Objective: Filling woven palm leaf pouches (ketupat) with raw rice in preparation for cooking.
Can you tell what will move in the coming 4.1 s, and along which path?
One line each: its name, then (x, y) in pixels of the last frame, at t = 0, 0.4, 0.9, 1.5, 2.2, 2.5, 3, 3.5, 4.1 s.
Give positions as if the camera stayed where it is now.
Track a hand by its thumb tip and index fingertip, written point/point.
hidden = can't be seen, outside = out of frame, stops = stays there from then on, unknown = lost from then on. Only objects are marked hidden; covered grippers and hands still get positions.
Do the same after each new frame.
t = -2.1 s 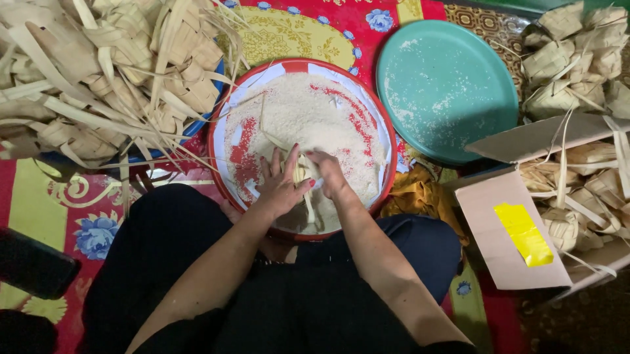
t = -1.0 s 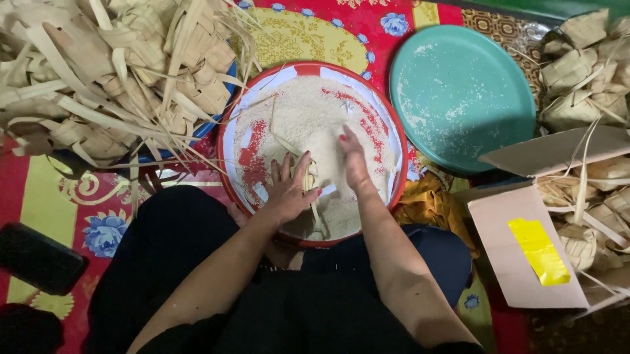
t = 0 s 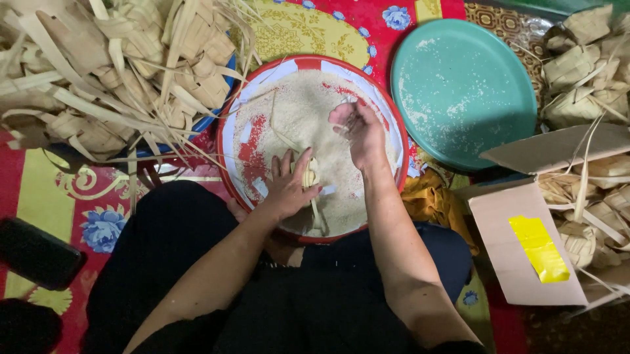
woven palm leaf pouch: (308, 174) (308, 175) (309, 177) (305, 175) (303, 166) (310, 165) (306, 165) (301, 161) (305, 157)
left hand: (320, 186)/(309, 149) (319, 189)/(308, 153) (319, 191)/(310, 154) (315, 191)/(301, 153) (313, 180)/(305, 140) (318, 186)/(307, 139) (313, 186)/(300, 137) (306, 180)/(292, 139) (310, 179)/(307, 135)
right hand: (357, 102)/(337, 111) (286, 139)/(287, 127) (354, 117)/(344, 124) (311, 172)/(311, 163) (309, 163)/(309, 156) (318, 158)/(309, 149) (318, 159)/(315, 145) (305, 173)/(313, 164) (299, 177)/(303, 174)

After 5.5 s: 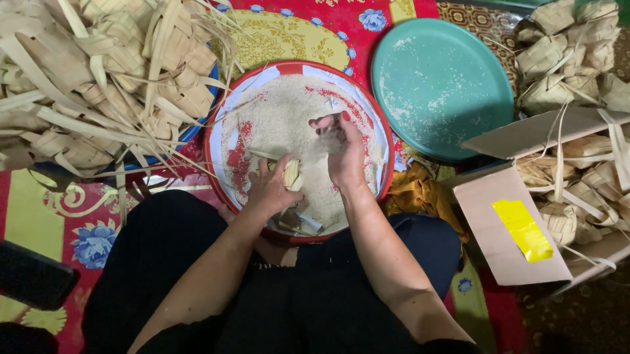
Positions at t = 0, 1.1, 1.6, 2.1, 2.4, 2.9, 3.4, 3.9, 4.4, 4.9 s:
right hand: (346, 113)/(323, 121) (351, 112)/(339, 116) (332, 154)/(334, 157) (334, 131)/(325, 139) (350, 111)/(333, 119) (316, 144)/(312, 140) (298, 115)/(305, 96) (285, 95)/(281, 69) (297, 143)/(298, 135) (345, 120)/(336, 125)

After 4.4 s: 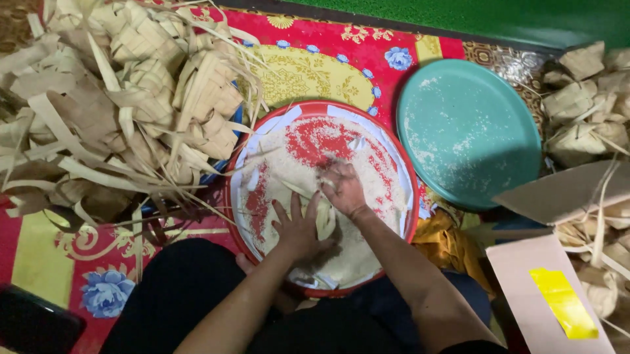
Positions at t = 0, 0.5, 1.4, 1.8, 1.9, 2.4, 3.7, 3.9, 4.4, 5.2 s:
left hand: (337, 245)/(316, 192) (332, 250)/(315, 195) (334, 241)/(308, 188) (334, 245)/(318, 192) (333, 245)/(321, 195) (331, 239)/(338, 200) (331, 239)/(326, 195) (330, 239)/(325, 197) (331, 239)/(323, 198) (326, 243)/(289, 190)
right hand: (319, 184)/(320, 176) (374, 172)/(365, 176) (325, 214)/(327, 202) (338, 211)/(333, 197) (368, 197)/(364, 185) (347, 202)/(345, 199) (332, 212)/(328, 215) (354, 199)/(346, 204) (389, 177)/(370, 182) (315, 237)/(324, 206)

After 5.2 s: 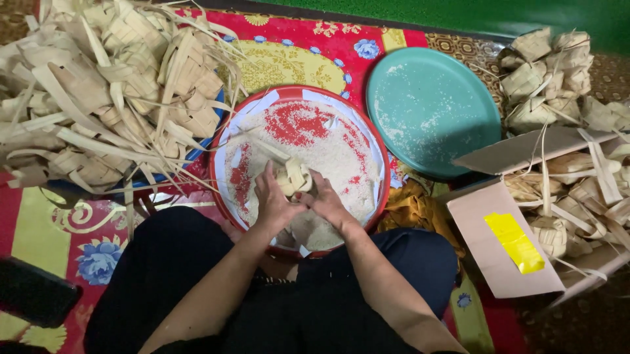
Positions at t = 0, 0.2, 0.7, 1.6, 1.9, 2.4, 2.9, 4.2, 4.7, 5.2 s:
woven palm leaf pouch: (293, 178) (293, 177) (292, 182) (291, 187) (289, 189) (290, 190) (289, 192) (302, 189) (319, 174) (307, 179)
left hand: (305, 206)/(269, 160) (304, 204)/(277, 165) (290, 169)/(289, 172) (290, 171)/(279, 178) (284, 174)/(287, 180) (281, 176)/(285, 179) (290, 178)/(282, 175) (292, 175)/(288, 171) (261, 166)/(243, 148) (278, 141)/(276, 135)
right hand: (292, 197)/(301, 172) (289, 190)/(300, 173) (288, 194)/(298, 176) (295, 200)/(303, 184) (302, 197)/(303, 184) (302, 199)/(304, 185) (298, 199)/(299, 188) (306, 185)/(306, 167) (329, 168)/(317, 167) (321, 179)/(302, 175)

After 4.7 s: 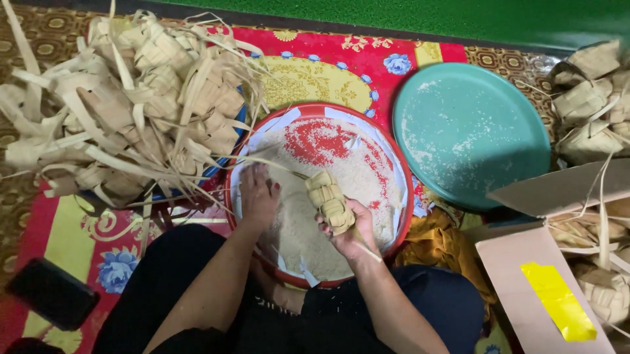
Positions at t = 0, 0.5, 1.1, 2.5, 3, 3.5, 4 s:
woven palm leaf pouch: (330, 202) (318, 205) (326, 206) (349, 200) (354, 196) (345, 195) (337, 194)
left hand: (275, 185)/(259, 166) (293, 162)/(293, 154) (322, 147)/(326, 136) (366, 194)/(371, 194) (303, 175)/(299, 162) (286, 185)/(275, 170) (301, 187)/(301, 178)
right hand: (340, 197)/(329, 194) (332, 207)/(314, 199) (341, 209)/(315, 198) (362, 209)/(347, 194) (367, 203)/(345, 188) (356, 201)/(335, 188) (347, 198)/(327, 187)

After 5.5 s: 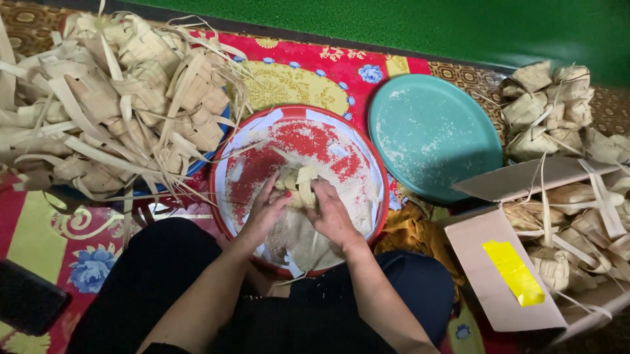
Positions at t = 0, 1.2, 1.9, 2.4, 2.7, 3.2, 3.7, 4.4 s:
woven palm leaf pouch: (298, 187) (296, 205) (294, 203) (292, 203) (287, 197) (293, 210) (292, 206) (268, 185)
left hand: (292, 191)/(278, 171) (296, 203)/(299, 181) (301, 211)/(296, 185) (302, 206)/(296, 182) (299, 209)/(294, 183) (304, 205)/(294, 196) (278, 180)/(281, 179) (253, 160)/(253, 166)
right hand: (304, 213)/(305, 187) (307, 189)/(306, 183) (295, 171)/(296, 173) (301, 210)/(302, 187) (295, 211)/(289, 206) (297, 186)/(296, 187) (303, 196)/(306, 185) (317, 200)/(311, 188)

